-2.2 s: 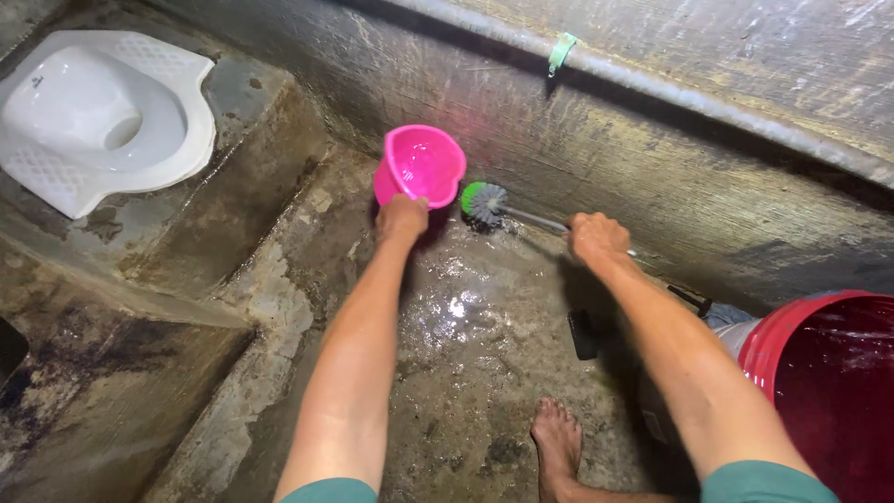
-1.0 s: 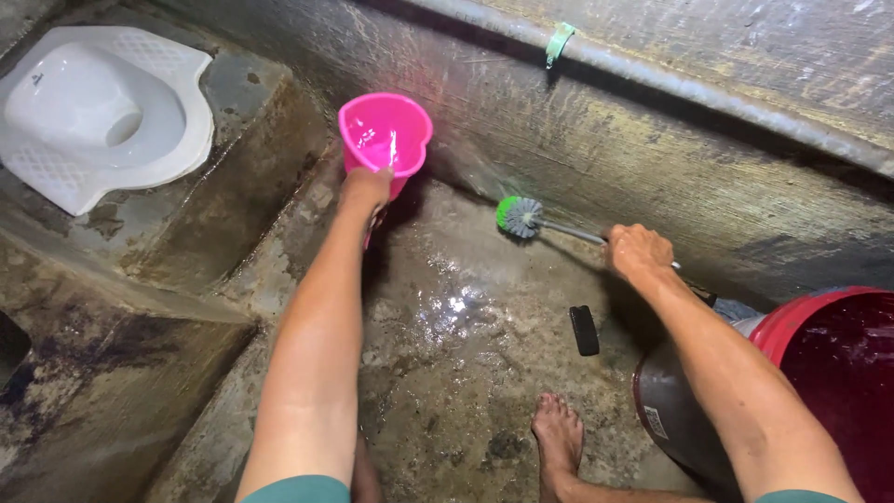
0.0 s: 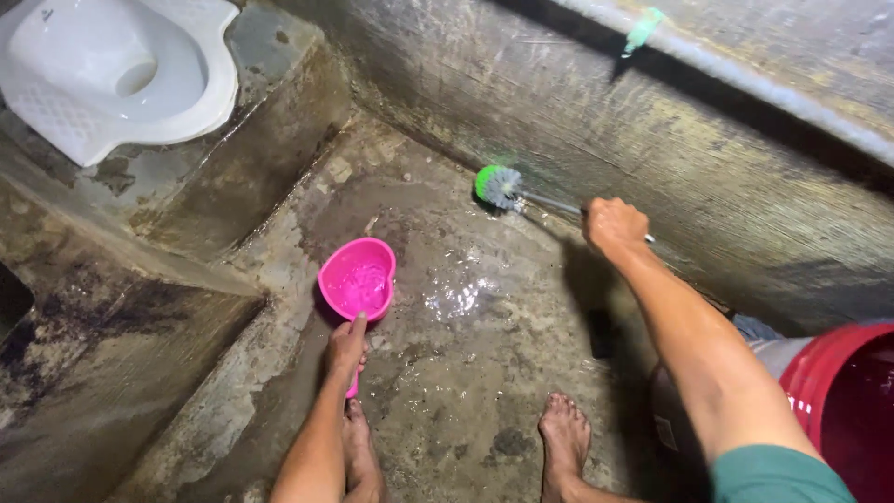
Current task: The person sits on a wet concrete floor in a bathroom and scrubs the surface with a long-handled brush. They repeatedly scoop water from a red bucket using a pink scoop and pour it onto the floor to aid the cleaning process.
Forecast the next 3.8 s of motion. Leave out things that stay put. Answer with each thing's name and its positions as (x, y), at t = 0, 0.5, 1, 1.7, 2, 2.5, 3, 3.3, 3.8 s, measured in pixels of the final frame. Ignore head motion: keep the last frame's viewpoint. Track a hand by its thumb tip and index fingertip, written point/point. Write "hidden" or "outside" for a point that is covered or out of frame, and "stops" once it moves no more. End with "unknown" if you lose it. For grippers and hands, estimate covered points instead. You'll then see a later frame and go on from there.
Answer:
long-handled green and grey scrub brush: (541, 201) (507, 185) (616, 262) (603, 265) (589, 263) (558, 240) (536, 224) (518, 213) (523, 219)
right hand: (600, 220)/(598, 226) (566, 206)/(568, 211) (666, 298)/(669, 286) (646, 322)/(645, 310) (628, 315)/(630, 309) (601, 288)/(596, 270) (582, 269)/(573, 251) (564, 253)/(553, 236) (564, 262)/(557, 246)

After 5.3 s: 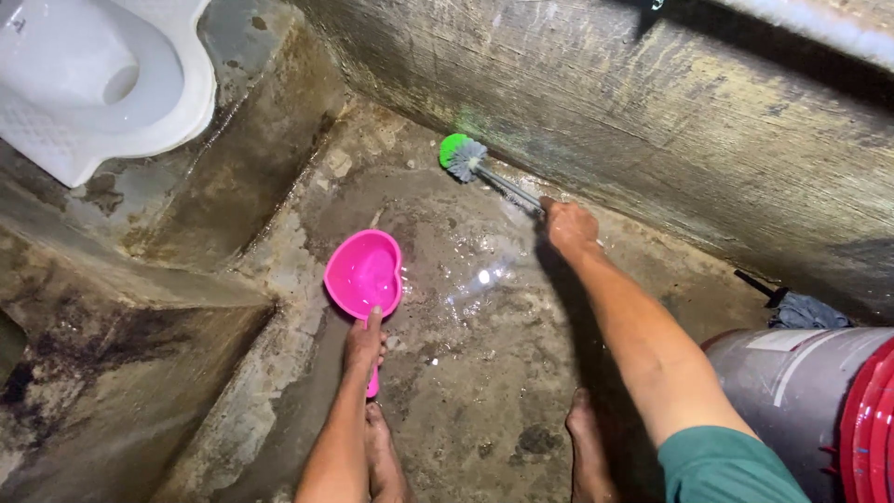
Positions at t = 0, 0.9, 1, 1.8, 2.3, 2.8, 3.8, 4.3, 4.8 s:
pink heart-shaped water scoop: (363, 277) (364, 275) (364, 273) (362, 274) (374, 257) (393, 237) (385, 246) stops
long-handled green and grey scrub brush: (503, 183) (583, 227) (583, 225) (536, 206) (590, 234) (521, 221) (553, 207) (520, 191) (606, 234)
left hand: (379, 310)/(379, 319) (379, 309)/(379, 316) (378, 309)/(378, 315) (376, 310)/(377, 319) (384, 290)/(383, 298) (405, 269)/(399, 278) (393, 279)/(388, 285) stops
right hand: (551, 224)/(541, 214) (638, 275)/(634, 259) (637, 272)/(633, 255) (586, 249)/(579, 234) (637, 286)/(635, 270) (572, 262)/(564, 247) (606, 251)/(599, 237) (573, 236)/(566, 220) (662, 286)/(656, 269)

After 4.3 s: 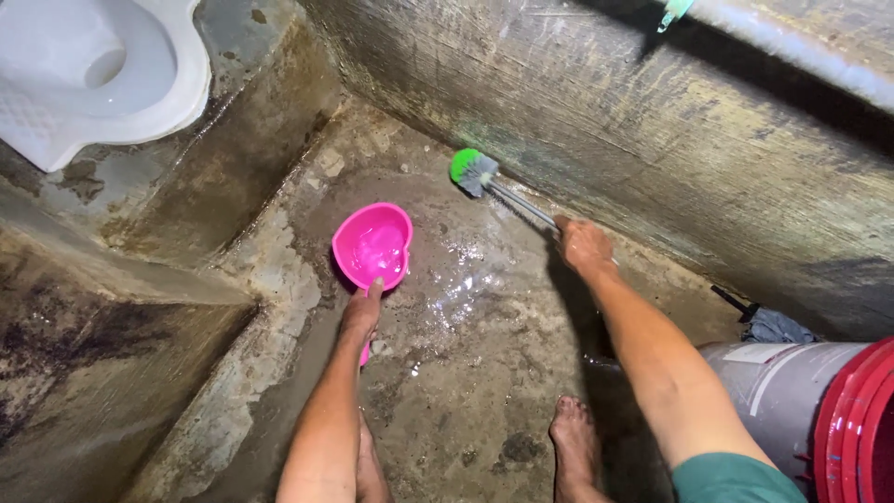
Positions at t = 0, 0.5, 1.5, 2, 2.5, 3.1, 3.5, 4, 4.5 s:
pink heart-shaped water scoop: (373, 247) (375, 246) (375, 246) (381, 253) (374, 272) (371, 282) (369, 292) (366, 312) (366, 321)
long-handled green and grey scrub brush: (513, 198) (594, 244) (580, 236) (565, 225) (521, 198) (589, 245) (514, 209) (590, 271) (532, 253)
left hand: (380, 282)/(374, 289) (382, 281)/(377, 287) (382, 282)/(375, 289) (392, 286)/(386, 292) (378, 304)/(376, 314) (377, 313)/(372, 322) (377, 325)/(371, 334) (371, 346)/(365, 350) (372, 352)/(373, 359)
right hand: (563, 244)/(556, 229) (646, 296)/(641, 279) (635, 283)/(630, 268) (619, 269)/(611, 254) (569, 242)/(566, 225) (641, 297)/(635, 280) (557, 252)/(553, 244) (645, 320)/(646, 312) (580, 294)/(574, 279)

